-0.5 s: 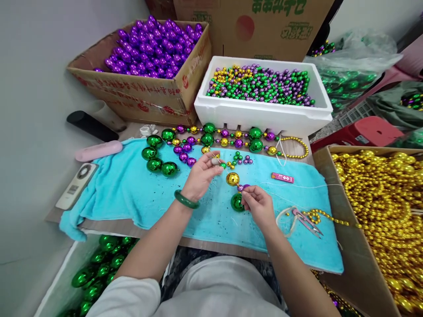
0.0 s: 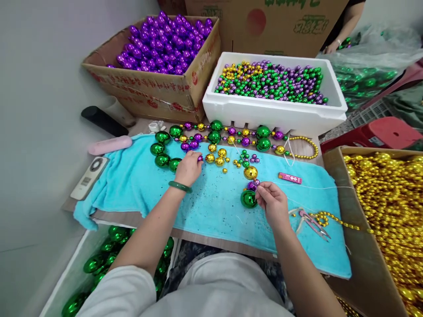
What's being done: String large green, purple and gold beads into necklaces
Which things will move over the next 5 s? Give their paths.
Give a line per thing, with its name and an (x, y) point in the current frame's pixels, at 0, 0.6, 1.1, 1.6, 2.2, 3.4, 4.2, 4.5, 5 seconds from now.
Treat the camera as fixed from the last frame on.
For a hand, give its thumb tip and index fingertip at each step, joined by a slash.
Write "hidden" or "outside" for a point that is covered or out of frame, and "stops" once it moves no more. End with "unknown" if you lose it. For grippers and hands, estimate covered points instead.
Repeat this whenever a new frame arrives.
partly strung bead necklace: (249, 195) (247, 197) (247, 197) (251, 197) (245, 199) (235, 198) (220, 185) (217, 186) (234, 189)
long beading needle: (247, 166) (227, 169) (224, 170) (227, 172) (224, 176) (226, 181) (181, 166) (169, 165) (163, 168)
small green bead: (246, 165) (232, 173) (230, 174) (234, 176) (227, 178) (227, 183) (202, 174) hidden hidden
large purple bead: (200, 158) (203, 157) (203, 158) (201, 161) (208, 166) (199, 173) (193, 169) (193, 173) (197, 179)
left hand: (201, 161)/(202, 155) (210, 163)/(202, 152) (211, 165)/(205, 152) (206, 165)/(206, 154) (213, 173)/(211, 157) (203, 181)/(207, 160) (178, 156)/(188, 155) (172, 153)/(184, 152) unknown
right hand: (257, 187)/(258, 188) (251, 191)/(252, 192) (252, 192)/(252, 195) (257, 191)/(258, 194) (248, 193)/(249, 196) (240, 194)/(242, 196) (223, 185)/(222, 181) (217, 176)/(214, 170) (194, 173)/(191, 176)

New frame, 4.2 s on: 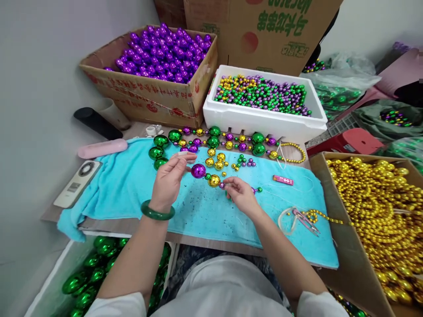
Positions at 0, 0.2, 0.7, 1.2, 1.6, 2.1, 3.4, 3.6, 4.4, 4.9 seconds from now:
partly strung bead necklace: (225, 186) (223, 187) (234, 189) (236, 191) (221, 187) (244, 183) (268, 184) (256, 183) (264, 186) (264, 186)
long beading needle: (187, 168) (180, 167) (172, 170) (165, 173) (167, 162) (162, 161) (163, 160) (179, 164) (203, 174) (196, 179)
small green bead: (208, 176) hidden hidden hidden (199, 182) (215, 179) (237, 181) (241, 181) stops
large purple bead: (198, 171) (200, 174) (201, 180) (201, 186) (194, 179) (206, 177) (233, 179) (234, 179) stops
right hand: (225, 186)/(224, 183) (221, 178)/(217, 173) (198, 175)/(195, 179) (204, 181)/(200, 182) (267, 194)/(264, 190) (289, 187)/(286, 187) (231, 186)/(232, 173) (248, 182)/(247, 177) (225, 194)/(225, 194) (220, 197)/(219, 197)

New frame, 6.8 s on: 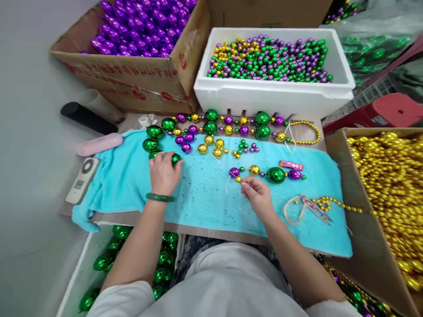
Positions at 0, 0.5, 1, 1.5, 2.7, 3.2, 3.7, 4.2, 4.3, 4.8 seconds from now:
long beading needle: (218, 168) (212, 173) (215, 171) (217, 174) (226, 178) (209, 170) (177, 165) (171, 159) (162, 164) (127, 244)
small gold bead: (238, 179) (228, 184) (233, 185) (234, 182) (236, 183) (233, 182) (222, 168) (227, 165) (228, 164) (233, 162)
large green bead: (174, 159) (184, 160) (188, 156) (191, 159) (192, 170) (211, 177) (203, 172) (217, 173) (219, 173) (225, 167)
left hand: (183, 160)/(176, 152) (193, 165)/(184, 150) (196, 165)/(185, 147) (205, 169)/(188, 147) (203, 182)/(195, 154) (212, 177)/(216, 163) (175, 159)/(187, 156) (171, 147)/(190, 148) (200, 162)/(206, 158) (223, 173)/(224, 162)
right hand: (240, 183)/(240, 184) (234, 189)/(233, 190) (237, 188)/(236, 190) (238, 186)/(237, 188) (233, 185)/(235, 185) (229, 184)/(231, 185) (220, 179)/(218, 170) (208, 184)/(207, 184) (209, 184)/(206, 184) (166, 223)/(154, 224)

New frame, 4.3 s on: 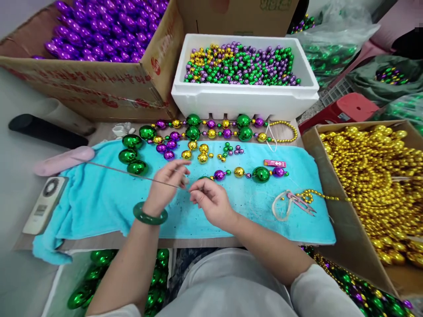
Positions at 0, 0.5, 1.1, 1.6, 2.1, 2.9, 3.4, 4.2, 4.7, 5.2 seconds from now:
long beading needle: (139, 176) (98, 276) (40, 293) (177, 209) (224, 181) (233, 167) (217, 173) (215, 173) (217, 166) (222, 167)
large green bead: (204, 179) (212, 172) (212, 169) (212, 170) (208, 176) stops
small light purple bead: hidden hidden hidden (237, 152) (235, 148) (205, 144) (186, 149) (187, 150) (230, 178) (235, 180)
left hand: (182, 169)/(190, 165) (209, 178)/(209, 166) (207, 173)/(210, 162) (204, 176)/(207, 162) (233, 149)/(236, 149) (204, 143)/(209, 137) (187, 150)/(187, 144) (188, 152)/(185, 145) (201, 156)/(200, 155) (201, 155)/(199, 151)
right hand: (194, 191)/(192, 191) (147, 242)/(134, 246) (127, 259)/(103, 274) (132, 261)/(118, 269) (237, 202)/(234, 204) (248, 185)/(245, 185) (237, 190)/(235, 190) (234, 190)/(233, 191) (235, 186)/(235, 187) (238, 185)/(238, 187)

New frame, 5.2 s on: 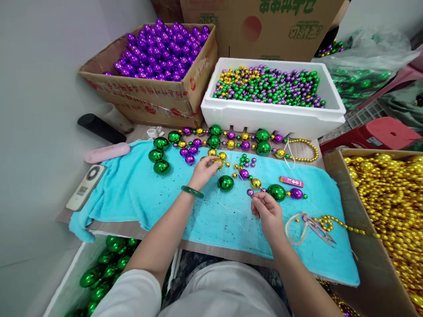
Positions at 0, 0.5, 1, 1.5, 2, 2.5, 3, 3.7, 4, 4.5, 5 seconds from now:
long beading needle: (238, 178) (229, 181) (230, 181) (231, 176) (241, 168) (241, 171) (221, 177) (216, 178) (228, 173) (222, 178) (215, 183)
small light purple bead: (250, 192) (243, 197) (242, 196) (245, 193) (254, 190) (256, 191) (240, 196) (233, 199) (241, 195) (238, 198) (234, 201)
large gold bead: (217, 164) (207, 159) (215, 165) (238, 182) (249, 180) (250, 181) (231, 186) (226, 190) (236, 184) (231, 189) (226, 192)
small green bead: hidden hidden hidden hidden (245, 159) (226, 153) (201, 158) (220, 183) (230, 177) (224, 182) (219, 186)
left hand: (219, 163)/(218, 160) (203, 156)/(209, 157) (214, 165)/(214, 157) (228, 179)/(232, 167) (246, 160)/(244, 159) (225, 153)/(229, 148) (199, 159)/(203, 154) (219, 185)/(221, 179) (201, 168)/(203, 164) (194, 157)/(193, 156) (193, 158)/(193, 159)
right hand: (252, 198)/(252, 199) (247, 200)/(247, 203) (246, 200)/(246, 202) (248, 197)/(248, 199) (257, 195)/(256, 197) (258, 197)/(257, 199) (245, 201)/(243, 202) (235, 202)/(237, 205) (243, 198)/(245, 202) (242, 201)/(242, 205) (238, 204)/(239, 207)

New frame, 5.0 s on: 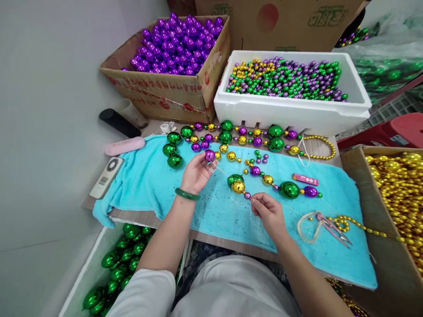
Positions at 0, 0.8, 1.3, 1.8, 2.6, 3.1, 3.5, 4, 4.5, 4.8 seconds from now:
partly strung bead necklace: (276, 187) (276, 187) (276, 187) (276, 187) (276, 187) (276, 187) (276, 187) (276, 187) (282, 191) (280, 197)
long beading needle: (228, 178) (230, 178) (230, 179) (225, 175) (258, 176) (278, 153) (277, 160) (293, 163) (312, 146) (340, 213)
large gold bead: (239, 187) (236, 186) (237, 187) (245, 203) (267, 200) stops
large purple bead: (210, 156) (217, 164) (221, 168) (243, 194) (265, 197) (284, 201) stops
small gold bead: hidden (250, 163) (250, 163) (250, 163) (250, 163) (249, 162) (249, 162) (248, 162) (261, 195) (254, 190)
left hand: (206, 153)/(207, 154) (218, 166)/(214, 158) (223, 174)/(217, 161) (232, 176)/(234, 178) (248, 147)/(252, 150) (256, 162)/(256, 161) (253, 161)/(255, 159) (246, 164)/(248, 163) (261, 192)/(264, 190) (255, 192)/(257, 191)
right hand: (251, 199)/(251, 202) (251, 199)/(251, 202) (251, 199)/(250, 203) (253, 202)/(252, 197) (263, 193)/(263, 195) (286, 191)/(285, 192) (284, 194)/(284, 194) (299, 193)/(297, 193) (318, 208)/(316, 208) (362, 240)/(351, 240)

